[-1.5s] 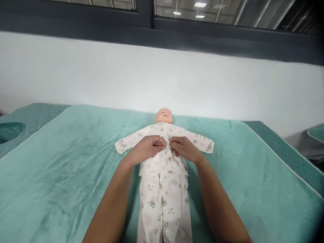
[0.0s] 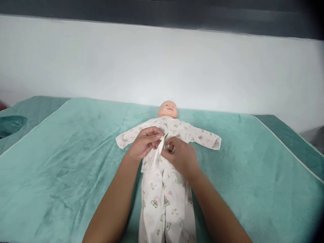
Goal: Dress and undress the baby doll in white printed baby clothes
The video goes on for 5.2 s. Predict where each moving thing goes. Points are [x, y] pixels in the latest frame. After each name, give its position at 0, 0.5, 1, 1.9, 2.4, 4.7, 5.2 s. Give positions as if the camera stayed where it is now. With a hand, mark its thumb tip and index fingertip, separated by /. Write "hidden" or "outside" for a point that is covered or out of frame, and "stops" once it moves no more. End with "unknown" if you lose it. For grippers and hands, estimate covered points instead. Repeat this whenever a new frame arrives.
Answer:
left hand: [161, 135]/[160, 137] [164, 136]/[163, 137] [167, 137]/[165, 138] [168, 142]/[166, 142] [168, 141]/[167, 137] [140, 133]/[140, 130] [119, 144]/[120, 138]
right hand: [164, 149]/[169, 148] [174, 138]/[176, 143] [171, 143]/[173, 147] [166, 147]/[171, 144] [168, 143]/[173, 141] unknown

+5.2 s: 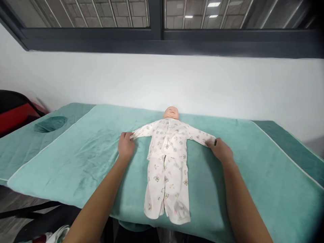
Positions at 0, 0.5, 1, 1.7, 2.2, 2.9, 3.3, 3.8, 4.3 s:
white printed baby pants: [168, 188] [168, 188] [167, 188] [164, 191] [162, 192] [161, 200] [168, 206] [166, 217] [151, 242]
left hand: [132, 138]/[134, 134] [128, 140]/[128, 135] [150, 161]/[151, 159] [150, 159]/[150, 152] [149, 163]/[152, 160] [144, 155]/[147, 154] stops
right hand: [208, 141]/[214, 144] [209, 138]/[213, 135] [182, 162]/[185, 166] [184, 163]/[185, 160] [185, 165]/[187, 169] [167, 158]/[165, 155] [167, 158]/[162, 157] [170, 217]/[171, 203] [174, 239]/[165, 235]

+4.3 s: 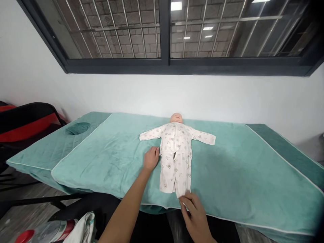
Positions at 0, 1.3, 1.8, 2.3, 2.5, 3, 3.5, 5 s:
bundle of white baby clothes with teal print: [83, 229] [83, 229] [83, 229] [118, 189] [152, 166] [201, 138] [216, 157] [212, 144]
left hand: [158, 148]/[159, 151] [115, 225]/[112, 217] unknown
right hand: [184, 206]/[177, 201] [171, 234]/[167, 233] [165, 240]/[160, 238] outside/[159, 219] [171, 215]/[179, 168] [200, 149]/[208, 134] [218, 160]/[221, 146] [175, 129]/[179, 132]

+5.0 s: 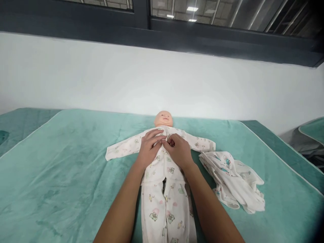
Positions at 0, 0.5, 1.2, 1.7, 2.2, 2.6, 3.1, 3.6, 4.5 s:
white printed baby shirt: [164, 152] [165, 152] [166, 153] [166, 154] [166, 153] [167, 153] [166, 152] [141, 146] [137, 156]
left hand: [162, 140]/[168, 138] [161, 140]/[167, 139] [162, 149]/[168, 151] [163, 149]/[167, 152] [168, 153]/[169, 152] [168, 152]/[169, 151] [163, 147]/[165, 148] [116, 138]/[115, 136] [137, 134]/[139, 137]
right hand: [165, 142]/[171, 146] [170, 137]/[172, 142] [164, 148]/[174, 154] [171, 158]/[179, 161] [173, 153]/[177, 159] [173, 151]/[176, 156] [172, 149]/[176, 153] [201, 144]/[201, 147] [144, 141]/[143, 139]

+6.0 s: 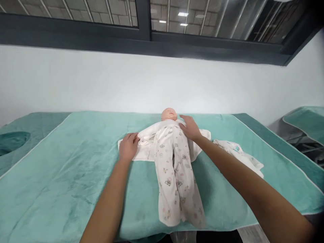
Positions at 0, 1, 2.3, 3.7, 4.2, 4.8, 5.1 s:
white printed baby shirt: [145, 147] [194, 138] [195, 140] [141, 152] stops
white printed baby pants: [177, 175] [177, 175] [177, 175] [172, 179] [174, 182] [174, 185] [173, 181]
left hand: [138, 138]/[139, 134] [180, 131]/[179, 125] [190, 130]/[187, 125] [156, 145]/[156, 143] [159, 156]/[154, 150] [158, 170]/[156, 153] [159, 162]/[152, 158]
right hand: [181, 124]/[180, 117] [203, 127]/[199, 131] [206, 127]/[203, 126] [179, 136]/[182, 139] [181, 145]/[185, 144] [182, 156]/[185, 149] [184, 146]/[188, 149]

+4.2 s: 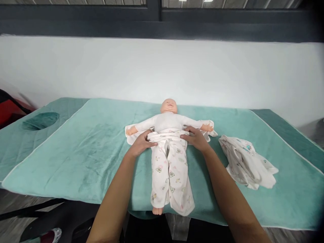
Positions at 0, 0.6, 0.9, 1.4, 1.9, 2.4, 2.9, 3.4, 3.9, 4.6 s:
white printed baby pants: [171, 170] [170, 173] [171, 170] [171, 176] [172, 184] [174, 193] [186, 238] [164, 219] [172, 195] [160, 202]
left hand: [158, 144]/[155, 138] [156, 156]/[155, 141] [157, 150]/[152, 145] [159, 162]/[154, 156] [157, 183]/[155, 177] [168, 222]/[160, 179] outside/[176, 225] outside/[154, 211] [158, 176]/[147, 177] [166, 151]/[161, 130]
right hand: [181, 136]/[186, 135] [181, 147]/[185, 140] [185, 137]/[189, 140] [183, 156]/[190, 156] [182, 178]/[186, 172] [192, 227]/[187, 182] outside/[202, 227] [186, 223]/[184, 204] [189, 175]/[211, 158] [154, 43]/[156, 85]

